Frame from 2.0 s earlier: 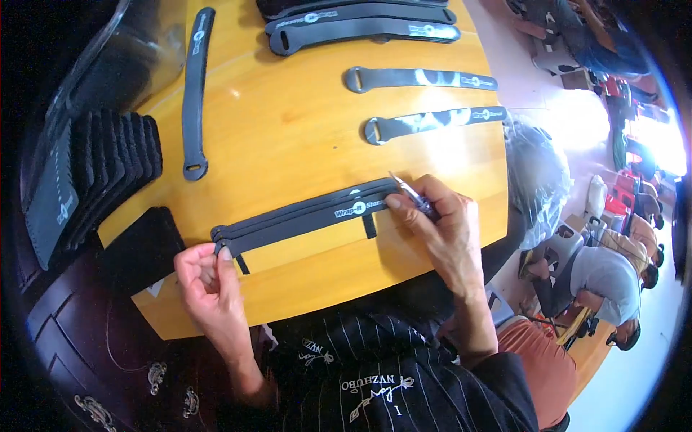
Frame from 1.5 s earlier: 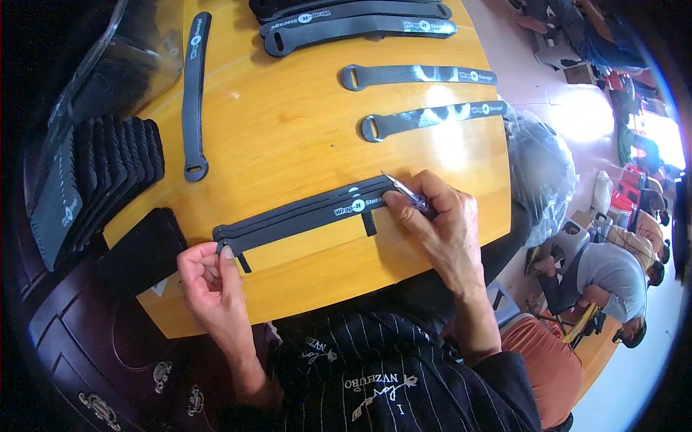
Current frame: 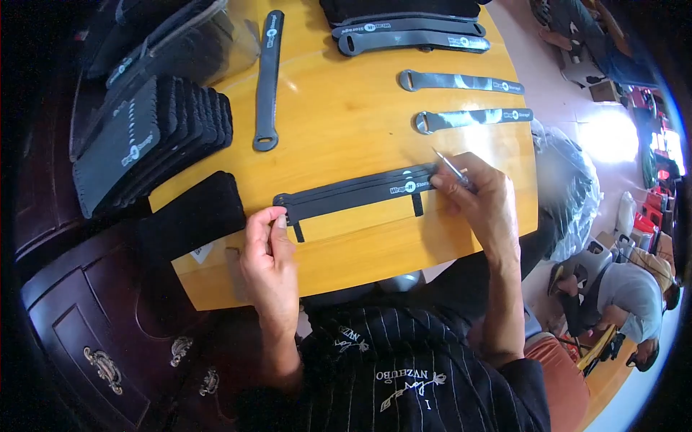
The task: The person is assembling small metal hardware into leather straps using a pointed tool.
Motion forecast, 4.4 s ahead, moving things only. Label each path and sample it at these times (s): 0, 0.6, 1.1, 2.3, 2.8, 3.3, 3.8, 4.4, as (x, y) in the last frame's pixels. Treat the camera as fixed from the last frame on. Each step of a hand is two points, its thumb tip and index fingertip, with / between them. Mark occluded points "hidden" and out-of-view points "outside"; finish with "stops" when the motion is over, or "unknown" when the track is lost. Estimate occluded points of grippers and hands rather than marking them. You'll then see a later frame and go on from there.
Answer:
small pointed metal tool: (454, 171) (396, 178) (482, 126) (457, 224) (481, 208) (479, 194) (475, 185) (470, 187)
gray strap with logo: (474, 118) (474, 118) (463, 120) (402, 234) (381, 230) (364, 217) (358, 210) (356, 208)
left hand: (279, 222)/(280, 214) (344, 199)/(341, 193) (241, 272)/(226, 263) (348, 244)/(347, 235) (301, 253)/(301, 244) (288, 232)/(278, 226) (288, 224)/(274, 221) (280, 221)/(271, 223)
right hand: (438, 179)/(443, 176) (385, 189)/(407, 181) (476, 131)/(480, 117) (449, 241)/(456, 227) (459, 220)/(460, 218) (448, 208)/(465, 211) (447, 195)/(459, 200) (437, 194)/(447, 199)

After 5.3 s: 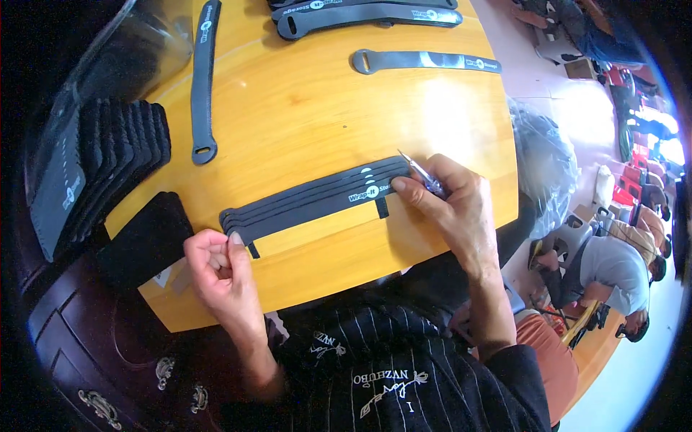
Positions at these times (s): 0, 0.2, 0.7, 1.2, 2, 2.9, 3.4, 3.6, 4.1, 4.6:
small pointed metal tool: (423, 175) (420, 169) (423, 159) (358, 171) (455, 157) (452, 213) (441, 197) (441, 195) (442, 185) (448, 182)
gray strap with logo: (427, 60) (427, 60) (427, 60) (427, 60) (421, 145) (340, 242) (325, 221) (324, 220) (320, 217) (324, 213)
left hand: (232, 237)/(224, 240) (235, 236)/(229, 238) (235, 238)/(233, 234) (282, 214)/(278, 211) (325, 261)/(323, 245) (263, 270)/(262, 257) (249, 244)/(241, 235) (249, 243)/(241, 235) (247, 239)/(239, 233) (251, 235)/(240, 232)
right hand: (399, 186)/(414, 187) (405, 181)/(423, 174) (400, 179)/(405, 171) (350, 188)/(370, 172) (447, 171)/(449, 153) (426, 228)/(419, 220) (413, 209)/(418, 210) (413, 204)/(417, 205) (413, 194)/(421, 200) (419, 192)/(429, 198)

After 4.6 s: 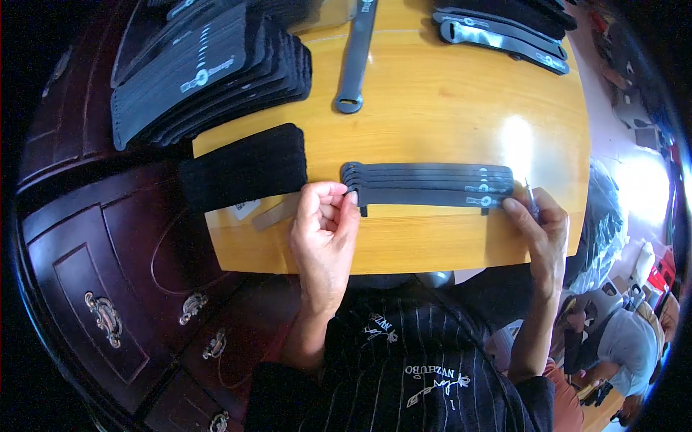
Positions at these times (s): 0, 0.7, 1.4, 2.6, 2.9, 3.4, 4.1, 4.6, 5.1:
small pointed metal tool: (532, 201) (513, 195) (520, 178) (488, 176) (496, 252) (471, 295) (495, 305) (505, 294) (534, 280)
gray strap with logo: (357, 51) (357, 51) (357, 51) (357, 51) (346, 36) (381, 57) (408, 299) (431, 285) (436, 306)
left hand: (353, 197)/(344, 190) (335, 197)/(328, 195) (345, 193)/(338, 197) (382, 159)/(371, 160) (341, 77)/(314, 69) (376, 140)/(357, 125) (477, 299)/(480, 288) (483, 303)/(491, 286) (473, 301)/(474, 267)
right hand: (508, 203)/(513, 211) (494, 199)/(505, 202) (498, 189)/(506, 189) (477, 185)/(486, 190) (481, 260)/(490, 260) (462, 293)/(469, 301) (486, 302)/(477, 304) (500, 287)/(481, 301) (542, 287)/(520, 275)

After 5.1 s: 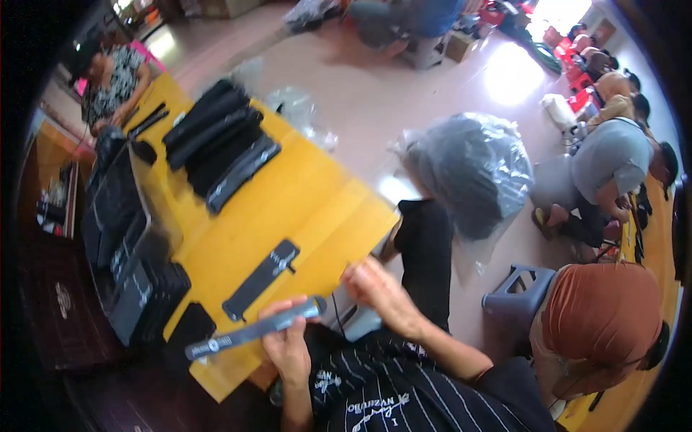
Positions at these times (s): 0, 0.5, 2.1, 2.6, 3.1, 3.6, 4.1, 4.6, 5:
small pointed metal tool: (353, 272) (329, 309) (340, 302) (334, 298) (330, 290) (340, 290) (343, 288) (336, 305) (343, 303)
gray strap with logo: (257, 329) (260, 323) (310, 361) (334, 355) (342, 352) (339, 359) (313, 364) (267, 312) (261, 304)
left hand: (300, 318)/(287, 301) (300, 309)/(285, 293) (328, 313)/(312, 314) (331, 313)/(329, 312) (331, 312)/(331, 309) (341, 320)/(335, 315) (347, 326)/(332, 320) (341, 307)/(326, 296) (342, 306)/(343, 302)
right hand: (356, 271)/(346, 278) (340, 318)/(332, 302) (356, 311)/(345, 295) (343, 301)/(331, 300) (349, 296)/(343, 281) (354, 297)/(346, 284) (356, 290)/(344, 272) (360, 315)/(342, 293) (362, 311)/(351, 296)

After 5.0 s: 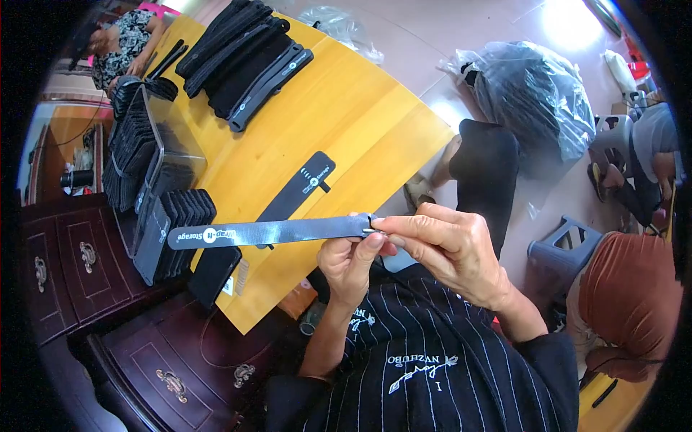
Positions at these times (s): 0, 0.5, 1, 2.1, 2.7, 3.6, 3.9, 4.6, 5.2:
small pointed metal tool: (377, 231) (367, 226) (368, 215) (406, 122) (390, 63) (309, 106) (341, 97) (382, 220) (350, 241)
gray strap with logo: (276, 231) (270, 228) (282, 193) (382, 197) (318, 201) (279, 199) (267, 206) (260, 248) (269, 256)
gray strap with logo: hidden hidden hidden (390, 154) (385, 62) (324, 79) stops
left hand: (375, 234)/(377, 229) (374, 244)/(384, 246) (370, 232)/(379, 247) (412, 279)/(402, 307) (351, 272)/(365, 274) (287, 260)/(298, 261) (284, 258)/(298, 243) (323, 253)/(312, 217) (316, 245)/(305, 212)
right hand: (399, 244)/(388, 222) (386, 234)/(374, 213) (392, 223)/(380, 200) (391, 132)/(384, 132) (388, 63)/(398, 58) (311, 114)/(315, 103) (339, 97)/(345, 82) (402, 233)/(395, 224) (368, 254)/(356, 231)

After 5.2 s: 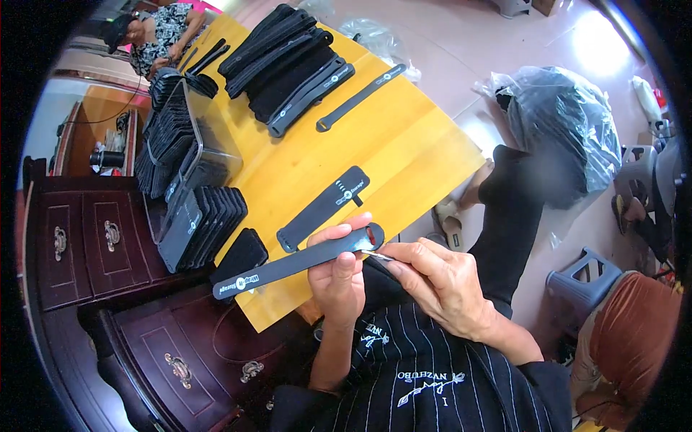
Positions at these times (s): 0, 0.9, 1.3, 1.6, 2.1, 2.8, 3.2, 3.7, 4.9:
small pointed metal tool: (378, 256) (381, 251) (381, 249) (377, 253) (378, 255) (381, 253) (378, 255) (376, 250) (392, 240)
gray strap with logo: (299, 261) (305, 262) (309, 264) (306, 267) (304, 272) (308, 280) (326, 314) (367, 311) (292, 267)
left hand: (346, 256)/(338, 224) (354, 250)/(335, 229) (358, 250)/(338, 230) (353, 252)/(335, 234) (354, 255)/(333, 237) (359, 254)/(337, 239) (372, 265)/(351, 257) (372, 264)/(371, 261) (363, 255)/(352, 238)
right hand: (393, 270)/(384, 247) (397, 261)/(389, 242) (397, 262)/(390, 243) (393, 265)/(384, 245) (393, 266)/(385, 247) (397, 263)/(389, 247) (394, 264)/(386, 246) (386, 261)/(377, 246) (405, 252)/(392, 232)

